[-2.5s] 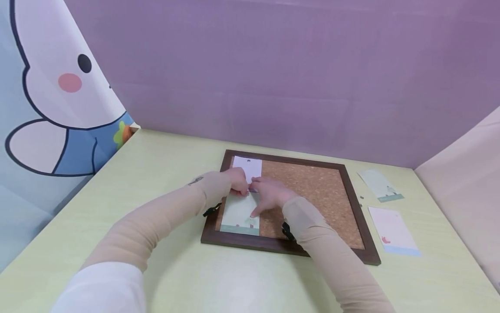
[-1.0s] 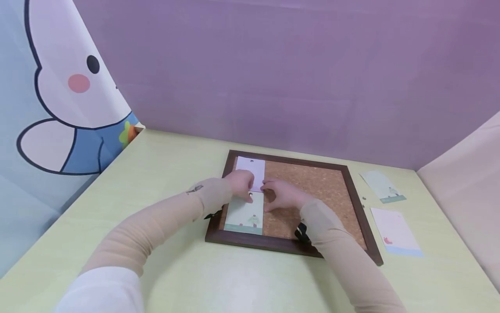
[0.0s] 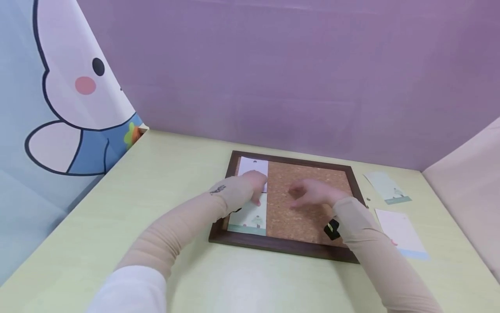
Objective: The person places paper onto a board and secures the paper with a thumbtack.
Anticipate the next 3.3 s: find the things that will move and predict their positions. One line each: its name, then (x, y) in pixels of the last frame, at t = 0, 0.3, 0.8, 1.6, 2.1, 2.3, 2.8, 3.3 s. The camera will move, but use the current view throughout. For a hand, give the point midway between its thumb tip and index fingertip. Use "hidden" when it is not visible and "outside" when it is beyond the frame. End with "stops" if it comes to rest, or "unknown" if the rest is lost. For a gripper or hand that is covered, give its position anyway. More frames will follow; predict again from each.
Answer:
right hand: (289, 197) (297, 200) (311, 195) (352, 191) (379, 187) (381, 189) (398, 190) (397, 192)

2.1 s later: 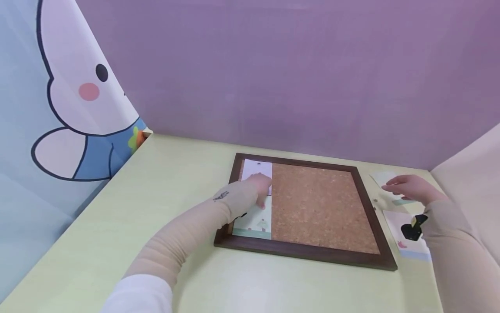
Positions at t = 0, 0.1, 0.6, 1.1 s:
right hand: (387, 187) (389, 188) (407, 189) (406, 191)

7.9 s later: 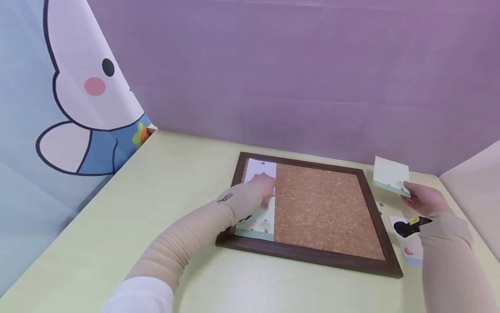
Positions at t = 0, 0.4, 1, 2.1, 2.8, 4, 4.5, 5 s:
pale green illustrated note paper: hidden hidden hidden (322, 170) (300, 180) (294, 182) stops

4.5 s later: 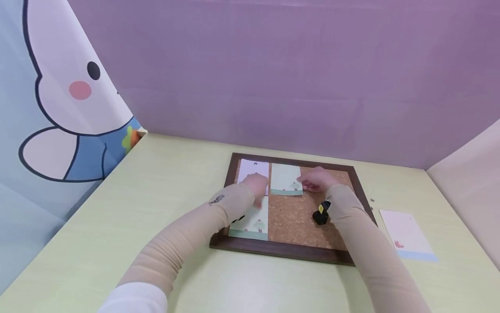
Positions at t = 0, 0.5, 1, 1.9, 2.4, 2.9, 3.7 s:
left hand: (261, 197) (261, 199) (270, 196) (278, 196) stops
right hand: (297, 182) (297, 183) (297, 183) (297, 184) (297, 184) (299, 184) (314, 178)

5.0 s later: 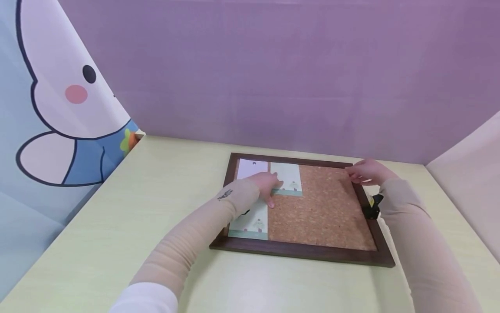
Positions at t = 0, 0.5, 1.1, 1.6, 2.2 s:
right hand: (345, 174) (362, 181) (368, 194) (369, 195) (369, 199)

